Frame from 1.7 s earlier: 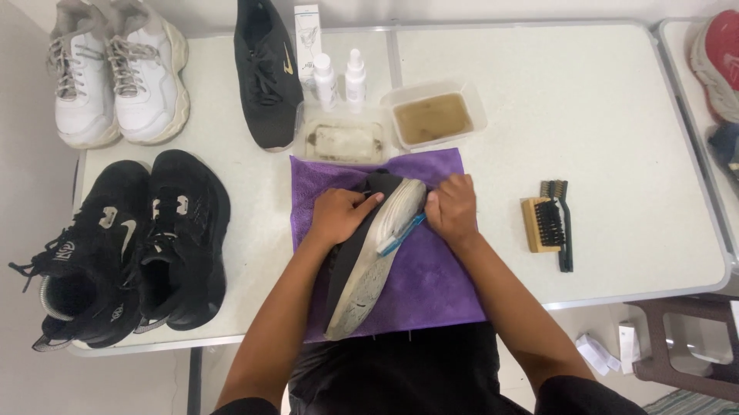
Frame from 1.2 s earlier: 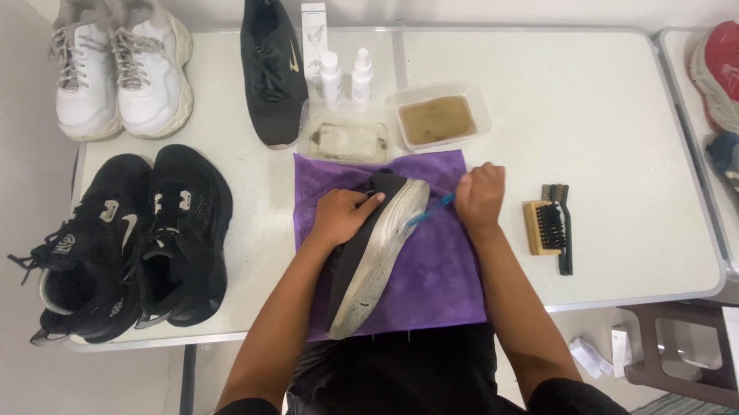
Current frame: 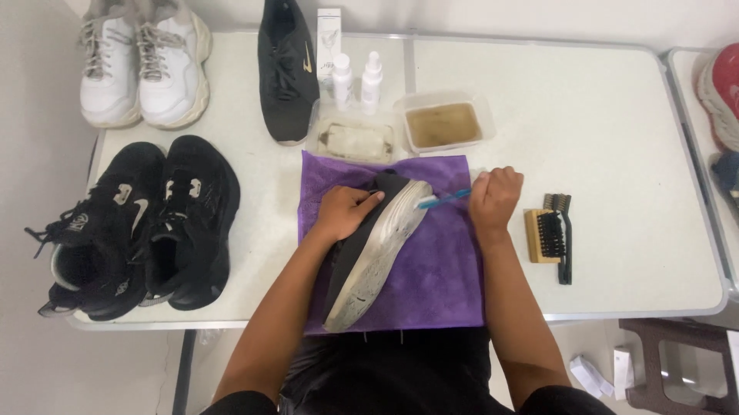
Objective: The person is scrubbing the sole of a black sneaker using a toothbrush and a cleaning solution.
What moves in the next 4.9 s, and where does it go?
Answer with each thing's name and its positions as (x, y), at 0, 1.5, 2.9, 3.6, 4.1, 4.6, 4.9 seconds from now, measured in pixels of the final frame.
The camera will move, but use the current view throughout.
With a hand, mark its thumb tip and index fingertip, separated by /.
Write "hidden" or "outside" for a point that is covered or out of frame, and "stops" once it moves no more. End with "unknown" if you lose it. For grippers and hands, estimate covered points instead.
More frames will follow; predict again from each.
blue toothbrush: (447, 198) (416, 231) (423, 220) (437, 225) (446, 212) (421, 227) (420, 234)
right hand: (486, 172)/(481, 187) (444, 193)/(448, 211) (431, 202)/(449, 196) (442, 226)/(459, 211) (449, 210)/(466, 202) (425, 226)/(441, 211) (429, 230)/(445, 216)

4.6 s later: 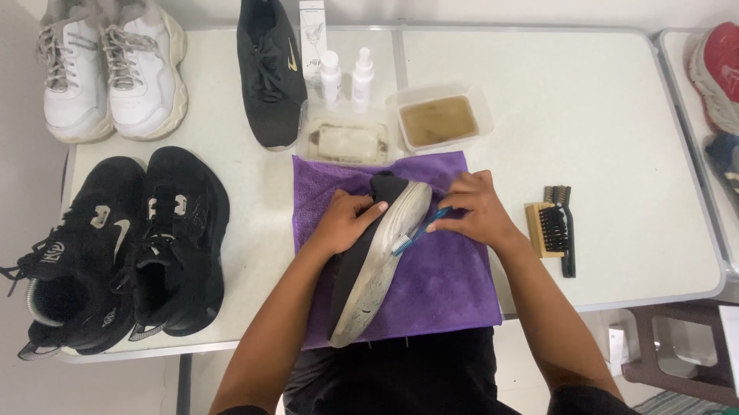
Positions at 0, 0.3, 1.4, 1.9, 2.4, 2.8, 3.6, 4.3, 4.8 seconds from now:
blue toothbrush: (420, 229) (420, 236) (489, 109) (465, 134) (440, 124) (462, 136) (452, 112) (478, 119) (452, 113)
right hand: (425, 228)/(440, 211) (428, 231)/(443, 216) (510, 119)/(519, 121) (495, 138)/(499, 138) (468, 130)/(469, 128) (494, 135)/(495, 134) (479, 118)/(481, 115) (507, 124)/(509, 121) (479, 119)/(480, 117)

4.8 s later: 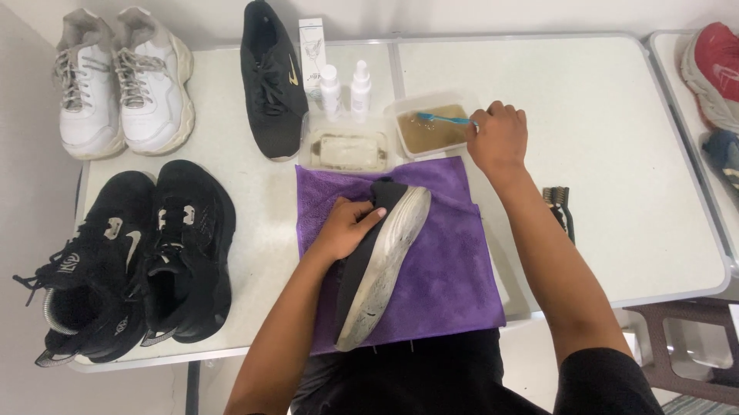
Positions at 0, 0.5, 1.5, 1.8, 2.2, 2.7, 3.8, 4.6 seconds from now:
blue toothbrush: (449, 120) (484, 131) (433, 134) (446, 145) (450, 122) (492, 132) (468, 136) (456, 186)
right hand: (475, 125)/(476, 123) (512, 136)/(517, 137) (458, 134)/(462, 131) (474, 142)/(476, 138) (477, 125)/(478, 121) (522, 137)/(523, 140) (492, 157)/(498, 152) (465, 194)/(470, 192)

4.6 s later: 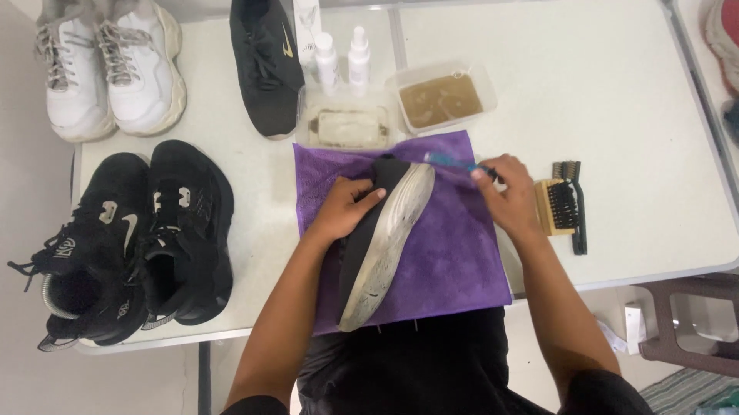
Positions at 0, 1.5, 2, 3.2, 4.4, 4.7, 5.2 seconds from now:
blue toothbrush: (460, 164) (433, 196) (413, 235) (413, 236) (427, 216) (413, 241) (431, 203)
right hand: (469, 171)/(474, 169) (453, 202)/(464, 193) (427, 227)/(432, 216) (425, 224)/(430, 214) (435, 206)/(441, 197) (421, 227)/(428, 218) (443, 195)/(449, 185)

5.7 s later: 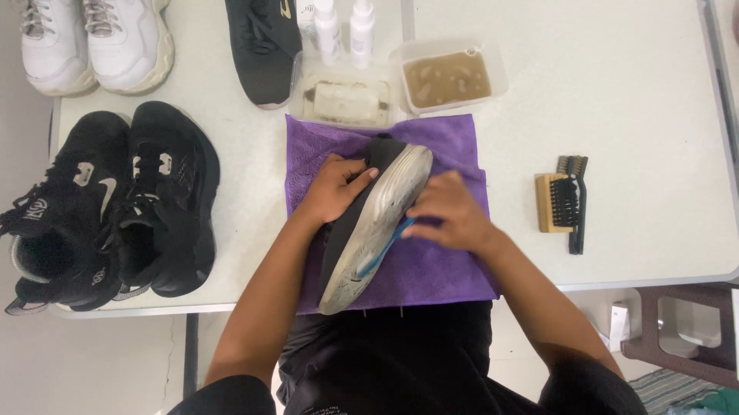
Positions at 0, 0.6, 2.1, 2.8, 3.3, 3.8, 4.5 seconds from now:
blue toothbrush: (386, 247) (383, 225) (383, 252) (384, 259) (422, 200) (404, 238) (422, 201)
right hand: (401, 232)/(409, 217) (398, 220)/(410, 207) (397, 239)/(406, 225) (394, 246)/(402, 233) (436, 194)/(444, 182) (414, 224)/(425, 214) (437, 196)/(445, 184)

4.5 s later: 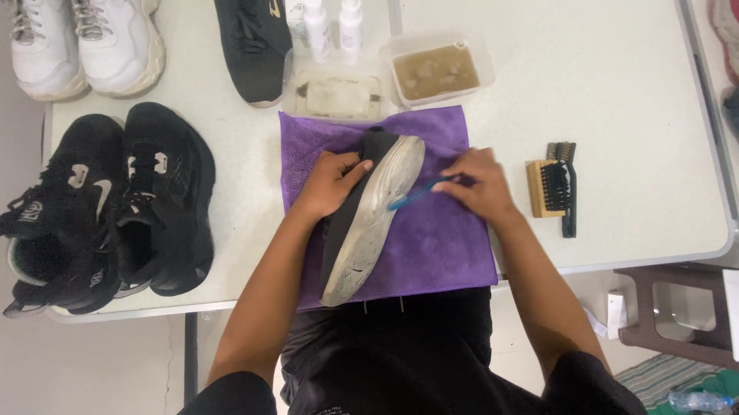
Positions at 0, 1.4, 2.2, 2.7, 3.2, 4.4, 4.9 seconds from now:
black sneaker with dirty white sole: (367, 214) (345, 193) (347, 184) (365, 188) (367, 199) (348, 201) (347, 200)
blue toothbrush: (419, 193) (383, 269) (404, 213) (383, 241) (428, 196) (501, 74) (477, 89)
left hand: (366, 160)/(357, 183) (292, 137)/(299, 158) (320, 145)/(321, 180) (367, 148)/(352, 173) (372, 142)/(363, 168) (343, 149)/(318, 169) (345, 148)/(322, 170)
right hand: (433, 187)/(441, 174) (406, 251)/(415, 236) (422, 202)/(431, 186) (399, 225)/(404, 211) (439, 189)/(451, 180) (522, 83)/(531, 75) (500, 91)/(505, 90)

